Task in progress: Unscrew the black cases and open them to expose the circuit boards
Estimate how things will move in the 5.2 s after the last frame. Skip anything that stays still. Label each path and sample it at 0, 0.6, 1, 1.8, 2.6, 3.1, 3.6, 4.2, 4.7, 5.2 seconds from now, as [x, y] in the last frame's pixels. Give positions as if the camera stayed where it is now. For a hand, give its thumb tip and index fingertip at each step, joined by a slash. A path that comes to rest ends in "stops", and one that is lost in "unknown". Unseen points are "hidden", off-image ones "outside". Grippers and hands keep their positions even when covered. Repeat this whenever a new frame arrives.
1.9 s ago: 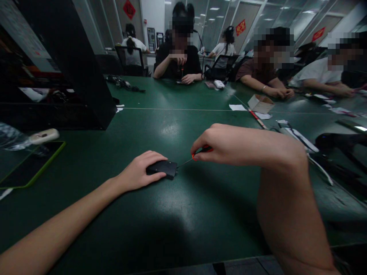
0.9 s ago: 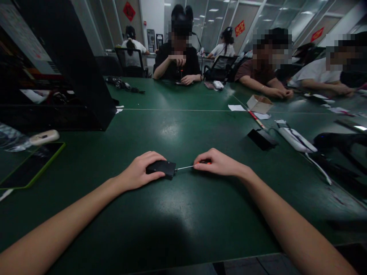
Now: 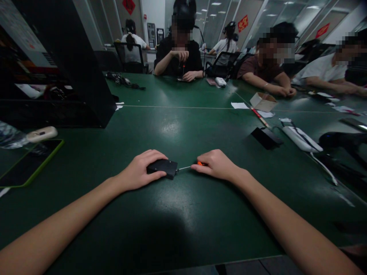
orange and black screwdriver: [198, 163] [201, 166] [203, 162] [192, 168] [188, 163] [186, 161] [183, 160] [183, 161] [176, 156] [179, 158]
flat black case lid: [163, 166] [163, 166] [163, 166] [163, 166] [162, 167] [162, 168] [162, 168] [159, 163] [160, 171] [162, 180]
left hand: [165, 173]/[168, 161] [166, 173]/[168, 162] [166, 173]/[168, 162] [166, 174]/[168, 161] [165, 173]/[169, 161] [165, 175]/[168, 163] [164, 176]/[167, 163] [162, 167]/[164, 159] [164, 169]/[167, 167] [157, 159]/[163, 160]
right hand: [191, 167]/[203, 170] [193, 170]/[204, 170] [195, 166]/[208, 167] [187, 174]/[192, 170] [188, 164]/[187, 161] [185, 158]/[187, 159] [183, 157]/[185, 158] [183, 162]/[180, 159] [179, 166]/[177, 160] [141, 270]/[133, 249]

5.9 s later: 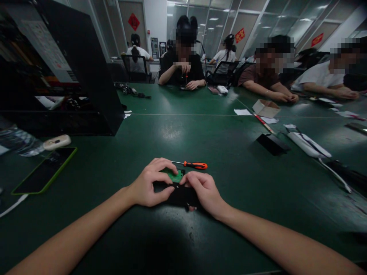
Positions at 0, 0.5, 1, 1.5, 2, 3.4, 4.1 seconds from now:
black case with green circuit board: [173, 176] [169, 178] [167, 175] [249, 183] [325, 178] hidden [315, 182]
flat black case lid: [178, 194] [178, 169] [146, 146] [156, 151] [171, 156] hidden hidden
left hand: [172, 187]/[172, 189] [169, 176]/[171, 178] [154, 150]/[154, 148] [158, 149]/[159, 153] [168, 154]/[169, 155] [179, 166]/[183, 169] [179, 166]/[183, 171]
right hand: [186, 173]/[181, 185] [190, 163]/[191, 159] [172, 190]/[169, 169] [256, 193]/[250, 175] [314, 181]/[314, 173] unknown

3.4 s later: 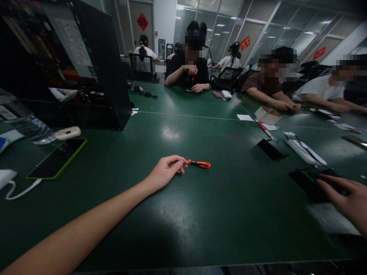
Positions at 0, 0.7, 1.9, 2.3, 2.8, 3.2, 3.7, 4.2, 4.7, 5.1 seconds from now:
black case with green circuit board: [272, 150] [272, 150] [272, 150] [272, 150] [272, 150] [272, 150] [274, 147] [235, 158] [188, 177] [187, 178]
flat black case lid: [274, 147] [274, 147] [274, 147] [274, 147] [274, 147] [274, 147] [276, 144] [236, 153] [188, 173] [188, 174]
left hand: [185, 162]/[189, 165] [186, 162]/[188, 167] [184, 163]/[186, 167] [183, 163]/[186, 167] [184, 161]/[186, 167] [177, 150]/[183, 163] [180, 154]/[169, 169] [180, 151]/[174, 164] [188, 177]/[191, 166] [190, 182]/[194, 169]

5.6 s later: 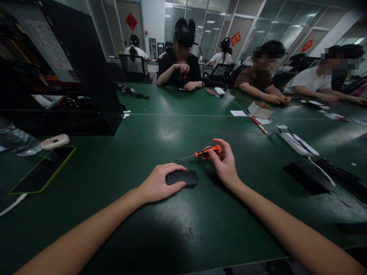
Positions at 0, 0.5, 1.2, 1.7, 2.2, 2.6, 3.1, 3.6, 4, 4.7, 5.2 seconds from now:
orange and black screwdriver: [200, 154] [217, 162] [207, 155] [193, 152] [200, 155] [200, 154] [203, 160] [203, 159] [199, 158] [198, 163] [193, 166]
right hand: [209, 151]/[213, 142] [226, 163]/[241, 148] [207, 154]/[211, 144] [189, 156]/[174, 150] [201, 156]/[183, 150] [197, 157]/[187, 152] [202, 159]/[187, 153] [201, 155]/[190, 149] [200, 157]/[185, 150] [202, 158]/[189, 157] [194, 164]/[186, 164]

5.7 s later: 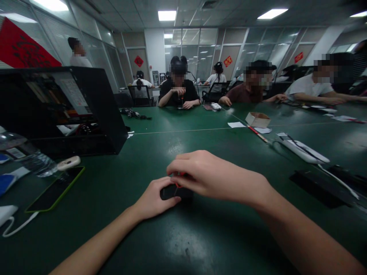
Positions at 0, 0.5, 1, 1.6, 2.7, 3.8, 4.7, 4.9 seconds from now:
orange and black screwdriver: [178, 182] [179, 181] [193, 189] [213, 175] [211, 175] [209, 178] [201, 178] [199, 179]
black case with green circuit board: [176, 193] [174, 194] [181, 196] [183, 195] [184, 195] [183, 192] [180, 193] [178, 193]
flat black case lid: [175, 191] [173, 192] [181, 193] [183, 191] [184, 191] [183, 189] [180, 191] [178, 190]
left hand: [181, 198]/[180, 189] [181, 197]/[180, 190] [189, 203]/[188, 187] [192, 200]/[190, 185] [192, 200]/[191, 185] [190, 196]/[188, 182] [186, 197]/[187, 184] [184, 197]/[185, 184]
right hand: [176, 182]/[172, 183] [177, 185]/[165, 180] [190, 183]/[189, 186] [212, 177]/[211, 178] [211, 178]/[211, 179] [201, 167]/[211, 177] [197, 167]/[204, 178] [194, 170]/[202, 178]

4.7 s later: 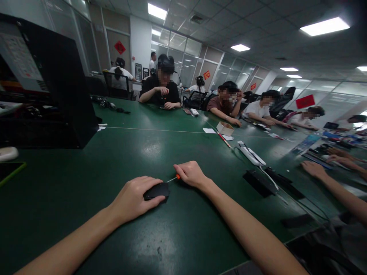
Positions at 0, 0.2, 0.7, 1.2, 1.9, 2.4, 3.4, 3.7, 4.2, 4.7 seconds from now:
orange and black screwdriver: [178, 177] [176, 178] [169, 180] [167, 181] [173, 176] [168, 173] [161, 180] stops
black case with green circuit board: [156, 193] [154, 193] [152, 195] [150, 193] [151, 193] [150, 190] [148, 194] [149, 195] [147, 192] [149, 192]
flat black case lid: [156, 190] [154, 189] [152, 190] [151, 188] [151, 189] [150, 186] [148, 189] [149, 191] [147, 187] [135, 162]
left hand: [163, 196]/[164, 184] [160, 196]/[162, 184] [157, 197]/[160, 183] [157, 196]/[159, 182] [157, 197]/[159, 182] [156, 193]/[156, 180] [153, 190]/[154, 182] [152, 199]/[154, 184] [150, 196]/[152, 181] [133, 159]/[134, 170]
right hand: [174, 167]/[180, 178] [171, 169]/[178, 178] [165, 175]/[172, 179] [163, 173]/[170, 182] [170, 167]/[176, 179] [166, 178]/[165, 174] [164, 184]/[157, 183] [157, 210]/[156, 184] [158, 195]/[159, 182] [153, 204]/[153, 176]

